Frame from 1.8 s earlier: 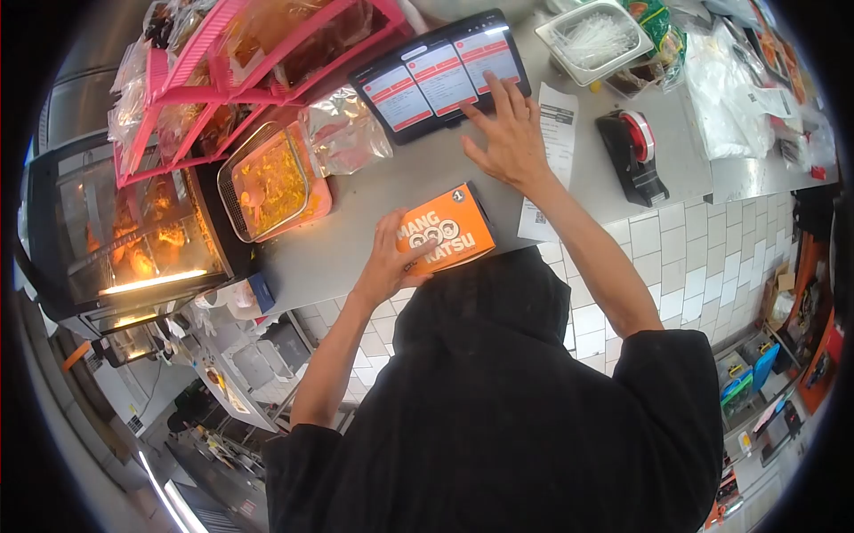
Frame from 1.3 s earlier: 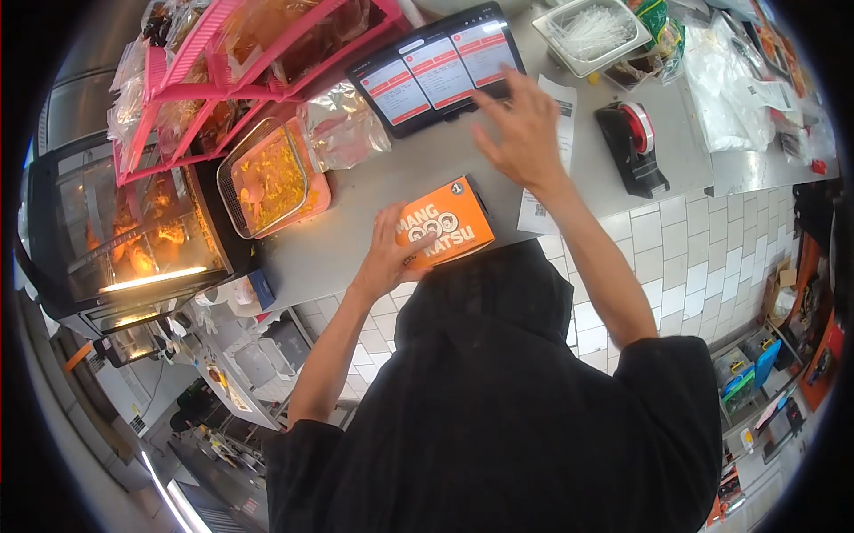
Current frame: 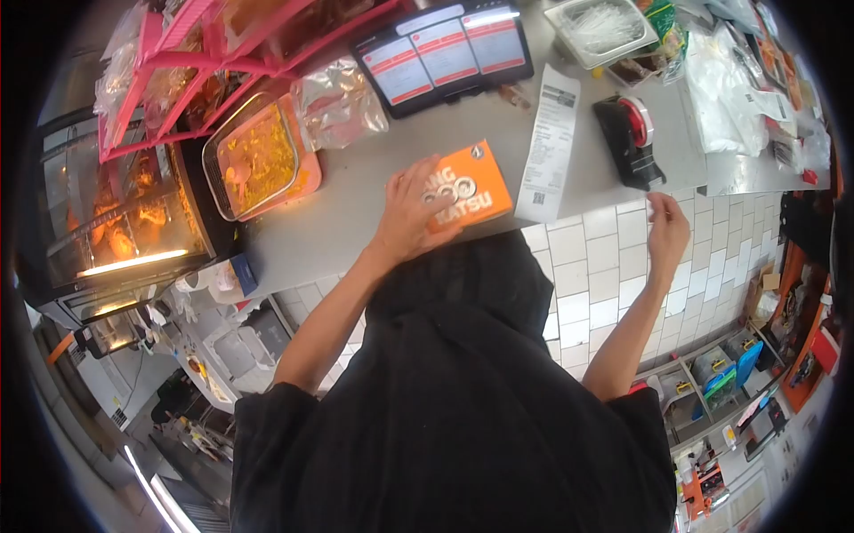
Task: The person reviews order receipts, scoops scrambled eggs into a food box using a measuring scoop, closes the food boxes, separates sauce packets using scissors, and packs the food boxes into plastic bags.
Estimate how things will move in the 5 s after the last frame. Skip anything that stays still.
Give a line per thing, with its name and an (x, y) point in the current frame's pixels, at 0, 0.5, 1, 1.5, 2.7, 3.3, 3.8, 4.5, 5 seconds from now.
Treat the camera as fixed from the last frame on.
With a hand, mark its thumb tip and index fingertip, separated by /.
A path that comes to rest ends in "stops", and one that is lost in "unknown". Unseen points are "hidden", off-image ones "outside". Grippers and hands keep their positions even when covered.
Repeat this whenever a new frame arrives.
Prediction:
orange Mang Katsu box: (463, 188) (457, 167) (457, 165) (449, 168) stops
clear plastic bag: hidden hidden hidden hidden hidden (730, 75) hidden (699, 295) (347, 278)
piece of clear tape: (650, 200) (490, 201) hidden hidden hidden hidden hidden hidden hidden
left hand: (453, 226)/(452, 196) (462, 213)/(449, 181) (441, 176)/(430, 168) (378, 223)/(373, 222) (495, 308)/(492, 303) (496, 318)/(497, 312) (469, 288)/(466, 278) (523, 223)/(520, 166) (275, 353)/(279, 297)
right hand: (657, 196)/(652, 194) (481, 198)/(500, 197) (484, 205)/(494, 201) (727, 124)/(726, 114) (736, 88)/(735, 84) (734, 96)/(733, 92) unknown

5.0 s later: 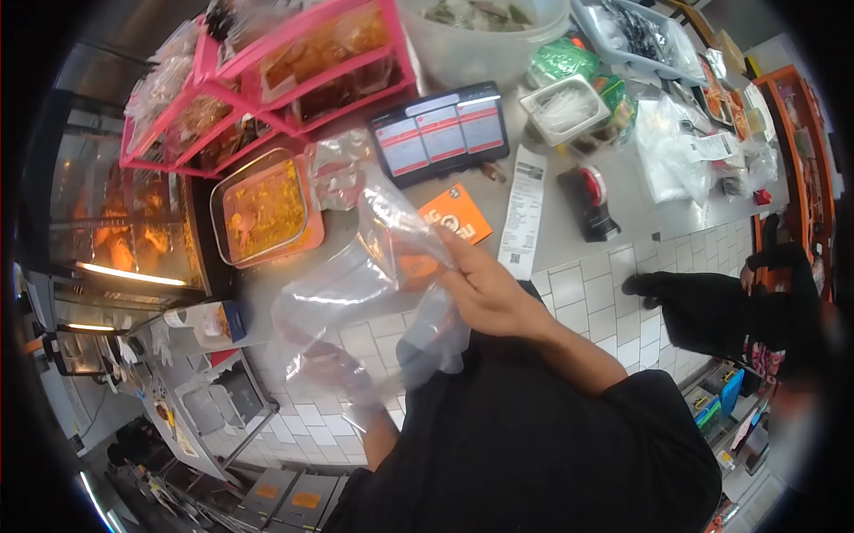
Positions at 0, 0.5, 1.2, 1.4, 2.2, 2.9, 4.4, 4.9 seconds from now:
orange Mang Katsu box: (447, 227) (447, 227) (447, 227) (447, 227) (447, 227) (447, 227) (371, 318) (396, 289)
clear plastic bag: (367, 300) (338, 285) (306, 349) (303, 340) (356, 281) (335, 334) hidden (369, 291)
left hand: (281, 377)/(292, 323) (283, 357)/(291, 350) (325, 331)/(309, 331) (262, 315)/(255, 337) (319, 334)/(267, 300) (265, 295)/(245, 273) (354, 325)/(311, 280) (373, 329)/(341, 284)
right hand: (439, 273)/(404, 235) (374, 285)/(343, 243) (320, 325)/(310, 304) (338, 385)/(331, 350) (409, 275)/(406, 238) (390, 381)/(337, 338) (350, 366)/(305, 277) (407, 302)/(358, 287)

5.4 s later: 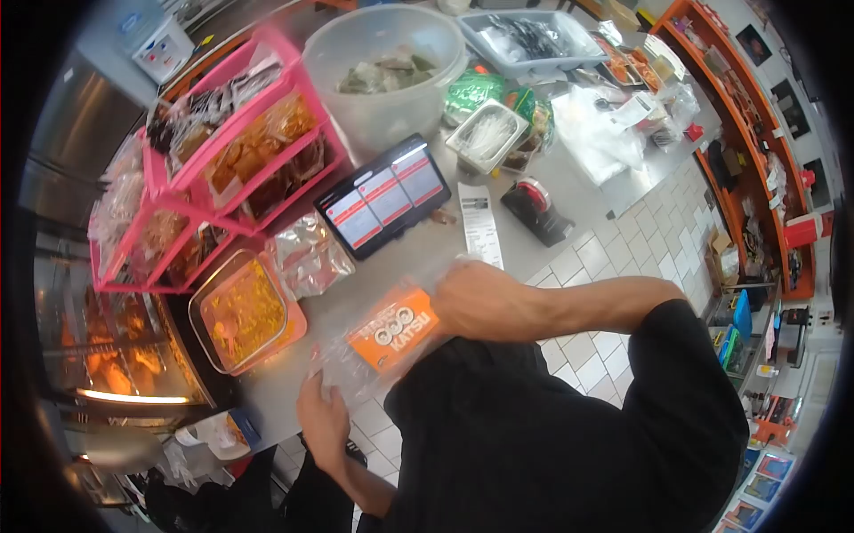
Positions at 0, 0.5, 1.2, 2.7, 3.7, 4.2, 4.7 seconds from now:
orange Mang Katsu box: (395, 329) (396, 306) (396, 306) (382, 319) (379, 326) (377, 321) (359, 335)
clear plastic bag: (378, 336) (386, 320) (396, 327) (354, 351) (358, 338) (360, 345) (334, 370)
left hand: (329, 396)/(312, 367) (333, 363)/(328, 364) (338, 379)/(324, 374) (384, 380)/(317, 352) (411, 348)/(371, 328) (367, 344)/(340, 321) (323, 345)/(331, 317)
right hand: (456, 336)/(464, 308) (550, 39)/(550, 37) (576, 25)/(575, 20) (413, 335)/(379, 295) (351, 306)/(345, 311) (355, 352)/(334, 341) (371, 282)/(351, 269)

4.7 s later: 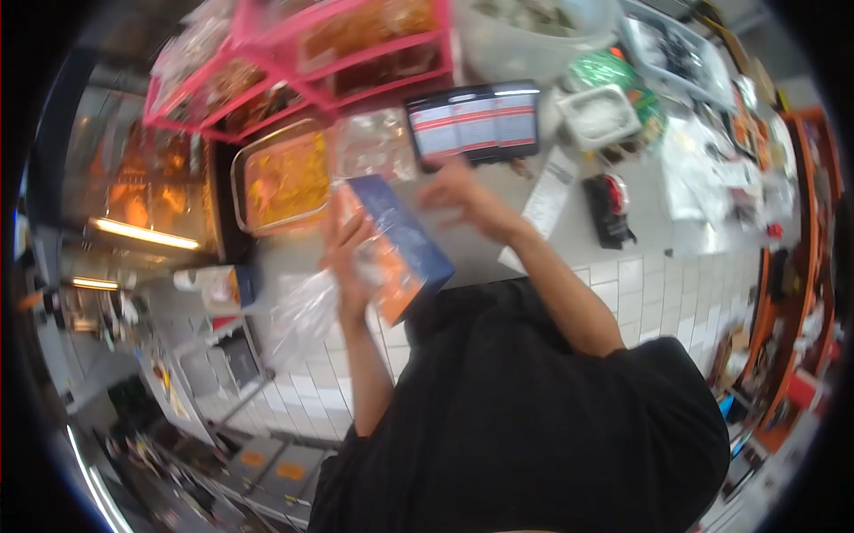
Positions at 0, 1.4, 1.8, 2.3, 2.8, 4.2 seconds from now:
orange Mang Katsu box: (391, 248) (444, 253) (425, 234) (404, 247) (419, 251) (403, 248)
clear plastic bag: (354, 273) (432, 274) (419, 260) (361, 248) (384, 263) (376, 251)
left hand: (353, 246)/(372, 222) (443, 266)/(444, 256) (417, 257)/(412, 242) (381, 251)/(372, 240) (401, 260)/(402, 255) (386, 244)/(375, 242)
right hand: (427, 207)/(412, 184) (472, 222)/(468, 216) (436, 247)/(432, 237) (397, 263)/(391, 253) (416, 260)/(412, 258) (458, 206)/(456, 194)

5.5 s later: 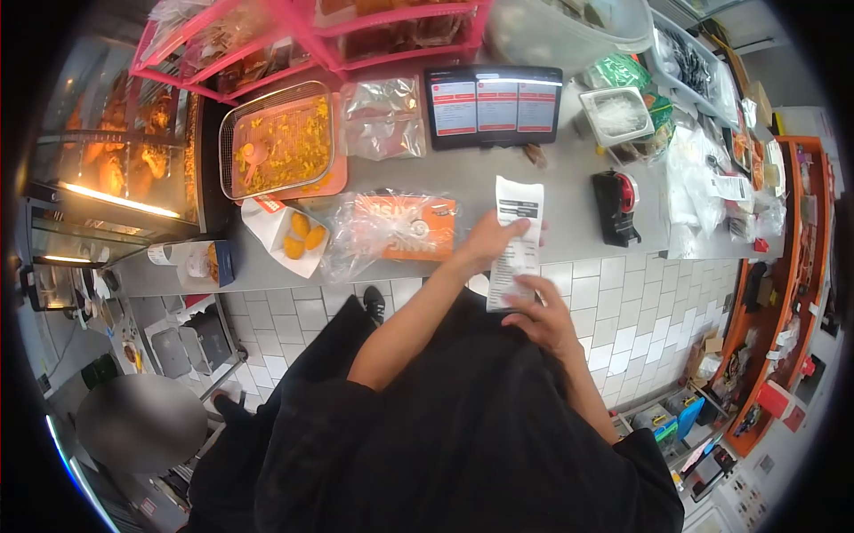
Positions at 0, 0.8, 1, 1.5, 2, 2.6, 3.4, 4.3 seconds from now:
orange Mang Katsu box: (407, 227) (407, 227) (407, 227) (407, 227) (407, 227) (408, 222) (648, 230) (727, 220)
clear plastic bag: (380, 231) (380, 231) (380, 231) (380, 231) (380, 231) (384, 228) (669, 230) (732, 217)
long paper order receipt: (516, 243) (570, 287) (587, 287) (592, 288) (448, 291) (413, 248) (583, 293) hidden
piece of clear tape: hidden (646, 269) (632, 306) hidden hidden hidden hidden hidden
left hand: (531, 224)/(536, 219) (600, 299)/(608, 278) (622, 295)/(627, 275) (615, 254)/(597, 238) (407, 283)/(389, 282) (372, 239)/(354, 238) (471, 243)/(474, 233) (408, 314)/(405, 308)
right hand: (520, 309)/(521, 292) (653, 266)/(645, 270) (633, 309)/(629, 313) (637, 307)/(633, 307) (482, 294)/(488, 296) (466, 241)/(487, 231) (675, 249)/(668, 222) (731, 217)/(743, 210)

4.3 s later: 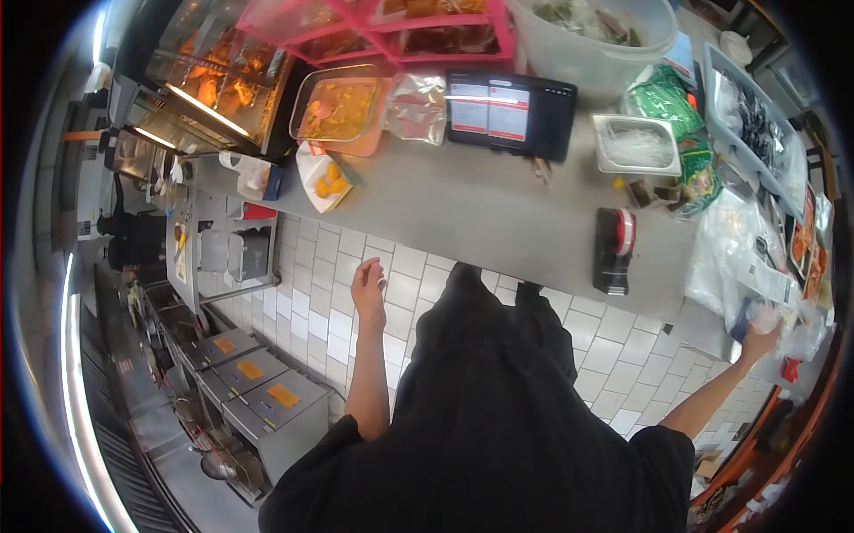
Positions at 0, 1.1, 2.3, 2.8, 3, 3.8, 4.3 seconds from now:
white nugget box: (324, 177) (335, 185) (479, 205) stops
blue box of chicken and rice: (259, 179) (259, 183) (402, 203) (400, 202) (391, 199) (365, 186) (365, 186)
left hand: (374, 263)/(377, 259) (274, 206)/(274, 201) (428, 258)/(426, 253) (411, 233)/(427, 241) (400, 230)/(415, 234) (404, 226)/(417, 232) (427, 214)/(431, 213)
right hand: (763, 318)/(779, 315) (350, 181)/(351, 173) (692, 144)/(699, 149) (698, 157)/(702, 154) (695, 156)/(699, 151) (697, 171)/(699, 167) (740, 156)/(747, 154)

